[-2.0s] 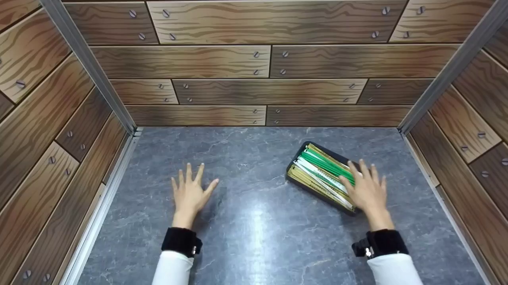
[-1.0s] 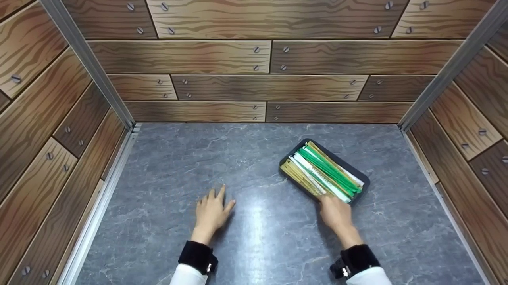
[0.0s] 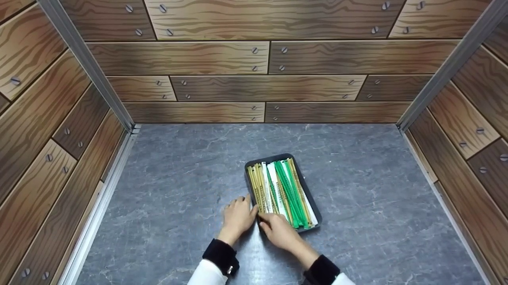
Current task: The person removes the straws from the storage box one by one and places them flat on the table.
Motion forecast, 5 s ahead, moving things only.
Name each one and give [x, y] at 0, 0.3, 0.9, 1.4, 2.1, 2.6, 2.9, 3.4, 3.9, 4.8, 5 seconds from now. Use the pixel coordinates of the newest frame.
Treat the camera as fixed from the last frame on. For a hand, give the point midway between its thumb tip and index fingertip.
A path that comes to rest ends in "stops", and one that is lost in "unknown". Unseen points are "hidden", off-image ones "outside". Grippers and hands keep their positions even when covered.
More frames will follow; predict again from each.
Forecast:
black plastic tray of straws: [283, 193] [276, 196] [264, 193] [270, 200] stops
green wrapped straw: hidden hidden hidden hidden hidden [294, 193] [329, 188] [357, 193] stops
left hand: [261, 200] [255, 198] [245, 191] [251, 193] stops
right hand: [267, 218] [281, 211] [284, 206] [288, 205] [288, 201] [302, 194] [335, 188] [361, 195] [329, 187] [286, 208] [284, 206]

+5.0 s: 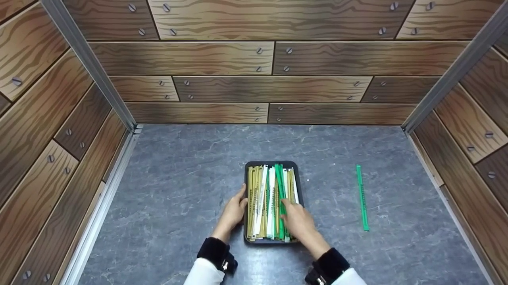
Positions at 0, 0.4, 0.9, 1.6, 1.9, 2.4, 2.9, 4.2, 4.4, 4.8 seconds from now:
green wrapped straw: hidden [284, 186] [327, 182] [353, 194] [355, 195] stops
green wrapped straw: hidden hidden hidden hidden hidden hidden hidden [285, 193] [292, 191] [316, 190]
right hand: [288, 209] [292, 199] [334, 196] [358, 201] [359, 201] [346, 195] [298, 203] [296, 204] [301, 203] [324, 201]

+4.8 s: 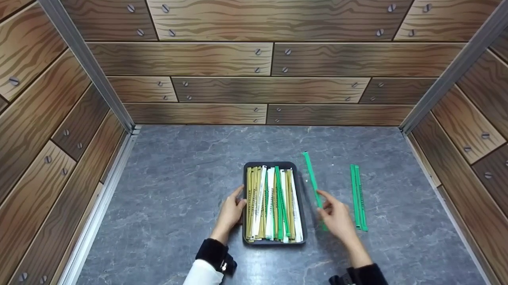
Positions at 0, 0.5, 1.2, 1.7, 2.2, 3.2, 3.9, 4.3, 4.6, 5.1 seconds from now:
green wrapped straw: [315, 191] [351, 193] [365, 199] stops
white wrapped straw: hidden hidden hidden hidden hidden [271, 202] [288, 196] [331, 202] [347, 194] [348, 194]
right hand: [323, 202] [360, 206] [368, 204] [302, 208] [276, 212] [276, 217] [290, 207] [337, 207] [353, 204] [356, 204]

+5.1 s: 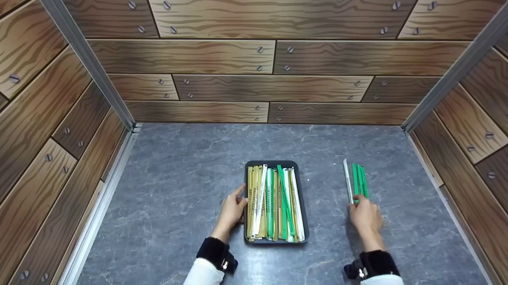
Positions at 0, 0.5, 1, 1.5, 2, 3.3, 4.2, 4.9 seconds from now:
white wrapped straw: [350, 193] [357, 198] stops
white wrapped straw: [260, 199] [260, 199] [260, 199] [260, 199] [261, 199] [287, 193] [365, 189] [368, 198]
right hand: [358, 203] [365, 211] [343, 201] [278, 217] [267, 225] [296, 210] [373, 205] [376, 209]

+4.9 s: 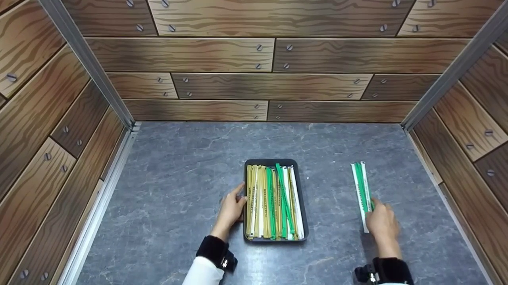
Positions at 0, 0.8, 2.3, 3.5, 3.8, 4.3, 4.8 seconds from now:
green wrapped straw: [286, 199] [286, 199] [288, 199] [350, 187] [358, 192] [366, 194] [365, 195]
right hand: [375, 206] [293, 211] [297, 214] [361, 213] [369, 216] [374, 214] [364, 204]

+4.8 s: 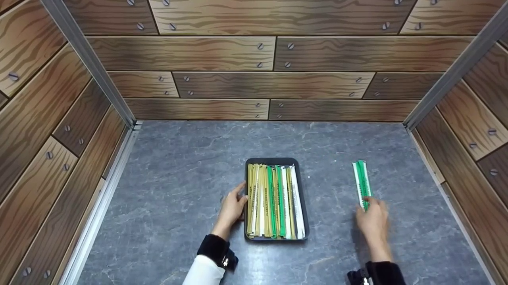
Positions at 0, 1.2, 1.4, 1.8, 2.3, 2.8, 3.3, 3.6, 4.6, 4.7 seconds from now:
green wrapped straw: hidden [272, 201] [272, 201] [272, 201] [269, 201] [267, 200] [246, 189] [209, 189] [193, 198] [192, 198]
left hand: [254, 191] [255, 189] [264, 194] [278, 207] [276, 216] [273, 213] [252, 201] [217, 202] [200, 209] [201, 208]
right hand: [365, 203] [309, 193] stops

